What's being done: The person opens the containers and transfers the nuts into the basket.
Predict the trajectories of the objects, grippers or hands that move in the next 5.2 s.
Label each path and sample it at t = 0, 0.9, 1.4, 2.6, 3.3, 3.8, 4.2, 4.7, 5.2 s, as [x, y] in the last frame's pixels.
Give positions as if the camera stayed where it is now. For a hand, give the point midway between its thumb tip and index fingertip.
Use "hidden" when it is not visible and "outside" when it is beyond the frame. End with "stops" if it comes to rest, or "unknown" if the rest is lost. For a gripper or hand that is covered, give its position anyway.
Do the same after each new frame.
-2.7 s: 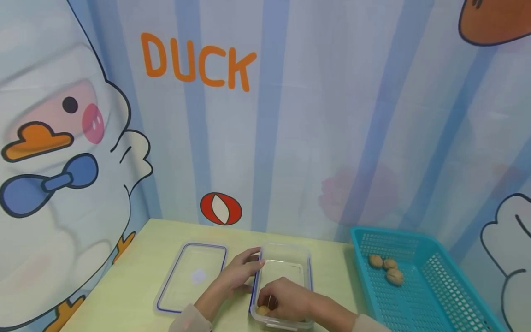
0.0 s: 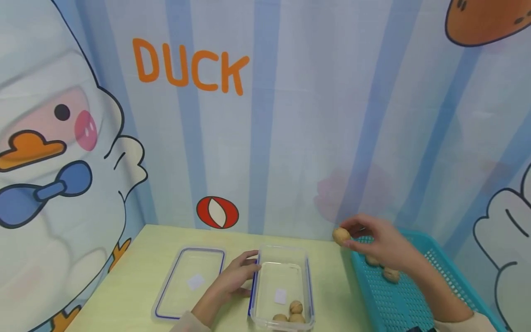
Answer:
light brown walnut: [341, 236] [369, 245] [368, 257] hidden [360, 257] stops
right hand: [333, 231] [359, 238] [357, 249] [300, 248] [273, 297] [275, 303] [276, 304] [276, 306] [273, 301]

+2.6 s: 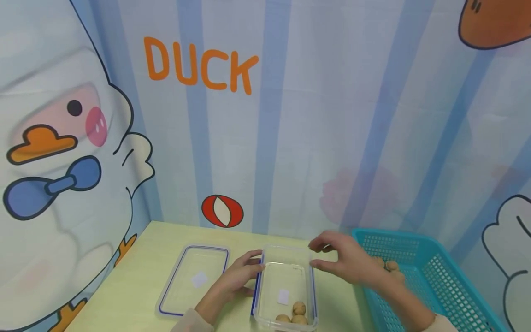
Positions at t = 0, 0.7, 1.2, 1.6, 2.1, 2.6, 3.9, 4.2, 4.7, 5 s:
light brown walnut: [283, 320] [283, 320] [283, 320] [281, 319] [280, 318] [280, 313] [346, 248] [364, 243] [377, 246] [378, 256]
right hand: [305, 249] [277, 297] [278, 304] [279, 305] [280, 306] [277, 302] [336, 243] [353, 238] [365, 239] [366, 248]

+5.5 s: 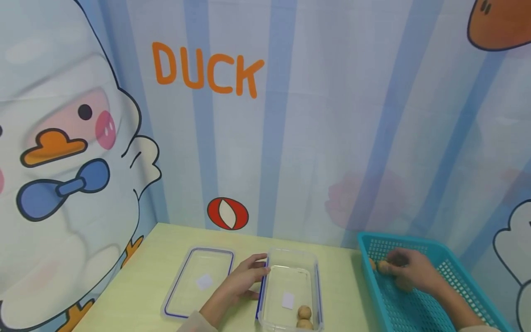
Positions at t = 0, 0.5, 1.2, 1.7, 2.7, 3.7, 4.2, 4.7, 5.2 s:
light brown walnut: [383, 267] [378, 280] stops
light brown walnut: [304, 313] [304, 313] [304, 313] [304, 313] [303, 312] [298, 295] [333, 255] [374, 251] [389, 259]
right hand: [374, 254] [357, 238] [299, 265] [291, 285] [296, 299] [290, 284] [322, 248] [361, 243] [375, 250]

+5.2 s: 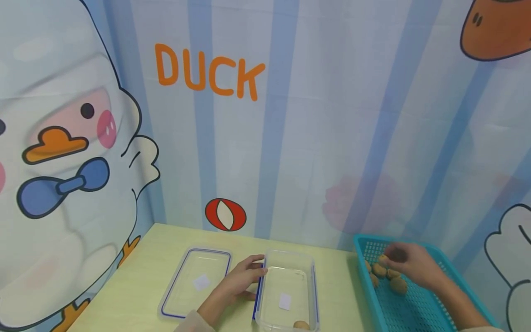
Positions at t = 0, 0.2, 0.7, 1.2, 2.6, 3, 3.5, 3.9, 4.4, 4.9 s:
light brown walnut: [384, 261] [388, 266] [388, 272] [384, 283] stops
light brown walnut: [302, 326] [302, 326] [302, 326] [302, 326] [302, 326] [301, 322] [299, 321] [293, 311] [318, 274] [364, 256]
right hand: [371, 251] [375, 257] [377, 258] [356, 242] [292, 310] [295, 312] [295, 310] [288, 299] [310, 267] [353, 247]

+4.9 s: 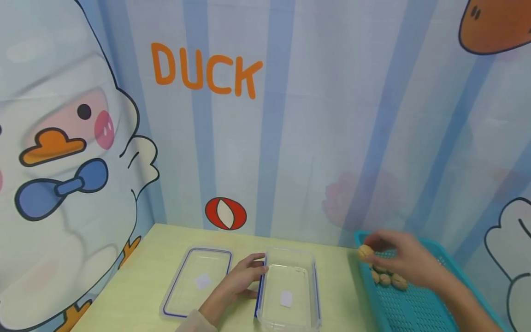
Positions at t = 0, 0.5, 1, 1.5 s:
light brown walnut: [365, 253] [380, 261] [382, 275] [381, 281]
right hand: [354, 244] [368, 251] [370, 264] [371, 265]

